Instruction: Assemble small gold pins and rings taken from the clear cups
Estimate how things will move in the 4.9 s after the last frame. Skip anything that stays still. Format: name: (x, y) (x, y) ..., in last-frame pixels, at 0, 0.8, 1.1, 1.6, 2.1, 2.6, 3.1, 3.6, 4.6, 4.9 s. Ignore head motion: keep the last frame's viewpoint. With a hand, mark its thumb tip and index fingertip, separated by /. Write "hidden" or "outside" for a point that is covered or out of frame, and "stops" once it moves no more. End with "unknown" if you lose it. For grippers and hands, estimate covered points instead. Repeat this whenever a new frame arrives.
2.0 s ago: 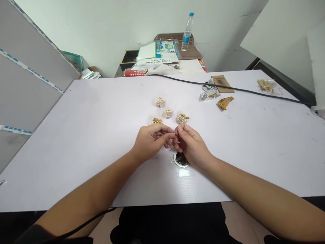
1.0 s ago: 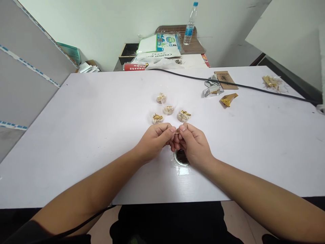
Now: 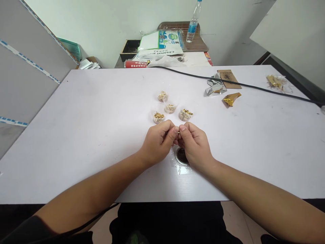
thin gold pin: (179, 132) (177, 131) (177, 130) (176, 128) (177, 128) (175, 128) (177, 128) (176, 126) (177, 130) (177, 132)
left hand: (179, 127)/(174, 139) (177, 128)/(171, 138) (176, 127)/(171, 137) (169, 121)/(167, 129) (169, 122)/(167, 130) (173, 125)/(169, 134) (176, 126)/(173, 135) (176, 125)/(170, 135) (178, 127)/(172, 135) (177, 128)/(171, 136)
right hand: (179, 124)/(182, 139) (177, 123)/(180, 139) (177, 123)/(179, 139) (176, 127)/(178, 129) (177, 129)/(176, 127) (175, 129)/(176, 129) (177, 127)/(179, 131) (177, 125)/(177, 121) (178, 126)/(177, 126) (177, 127)/(179, 128)

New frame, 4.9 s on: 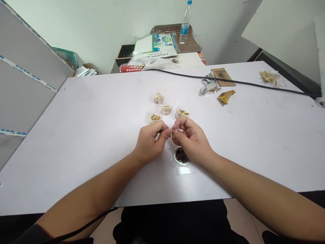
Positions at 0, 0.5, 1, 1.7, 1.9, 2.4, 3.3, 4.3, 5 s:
left hand: (172, 129)/(167, 137) (171, 131)/(169, 139) (171, 129)/(168, 138) (169, 128)/(165, 135) (167, 125)/(166, 133) (170, 129)/(168, 132) (170, 126)/(166, 133) stops

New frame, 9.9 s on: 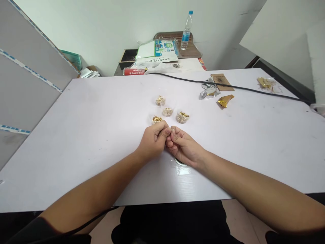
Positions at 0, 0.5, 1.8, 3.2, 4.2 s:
thin gold pin: (171, 130) (171, 130) (175, 130) (178, 141) (176, 136)
left hand: (171, 128)/(166, 138) (174, 125)/(165, 135) (171, 129)/(170, 139) (176, 140)/(173, 148) (176, 134)/(169, 144)
right hand: (170, 129)/(172, 136) (172, 127)/(171, 133) (177, 128)/(176, 135) (179, 141)/(181, 154) (174, 142)/(175, 134)

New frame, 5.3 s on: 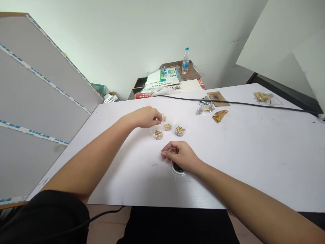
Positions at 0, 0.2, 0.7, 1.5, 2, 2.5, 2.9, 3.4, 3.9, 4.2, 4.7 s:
left hand: (158, 123)/(158, 126) (155, 130)/(157, 132) (163, 116)/(165, 118) (165, 124)/(168, 125) (166, 123)/(166, 123) (161, 127)/(159, 128) (161, 146)/(161, 147) (162, 145)/(165, 143) (163, 145)/(161, 145) (162, 145)/(157, 146) (162, 146)/(157, 146)
right hand: (159, 154)/(163, 154) (158, 160)/(163, 157) (160, 152)/(162, 154) (160, 151)/(162, 154) (160, 150)/(163, 153) (166, 145)/(164, 146) (165, 148)/(166, 153) (167, 151)/(170, 157) stops

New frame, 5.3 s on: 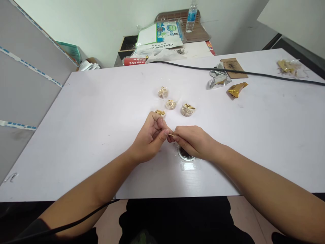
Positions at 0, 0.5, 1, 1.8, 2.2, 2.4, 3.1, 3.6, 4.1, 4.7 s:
small gold ring: hidden hidden hidden hidden hidden hidden (166, 126) (168, 131) (170, 132) (172, 133)
left hand: (170, 130)/(160, 129) (168, 129)/(162, 128) (167, 127)/(162, 128) (166, 128)/(162, 130) (166, 128)/(162, 129) (166, 127)/(162, 128) (167, 121)/(165, 127) (172, 125)/(165, 131) (172, 130)/(167, 132) (172, 130)/(169, 143)
right hand: (174, 137)/(173, 144) (174, 136)/(175, 142) (172, 134)/(174, 142) (171, 134)/(174, 142) (171, 132)/(174, 142) (170, 133)/(172, 141) (173, 131)/(172, 137) (171, 133)/(170, 139) (174, 132)/(173, 138) (176, 131)/(177, 141)

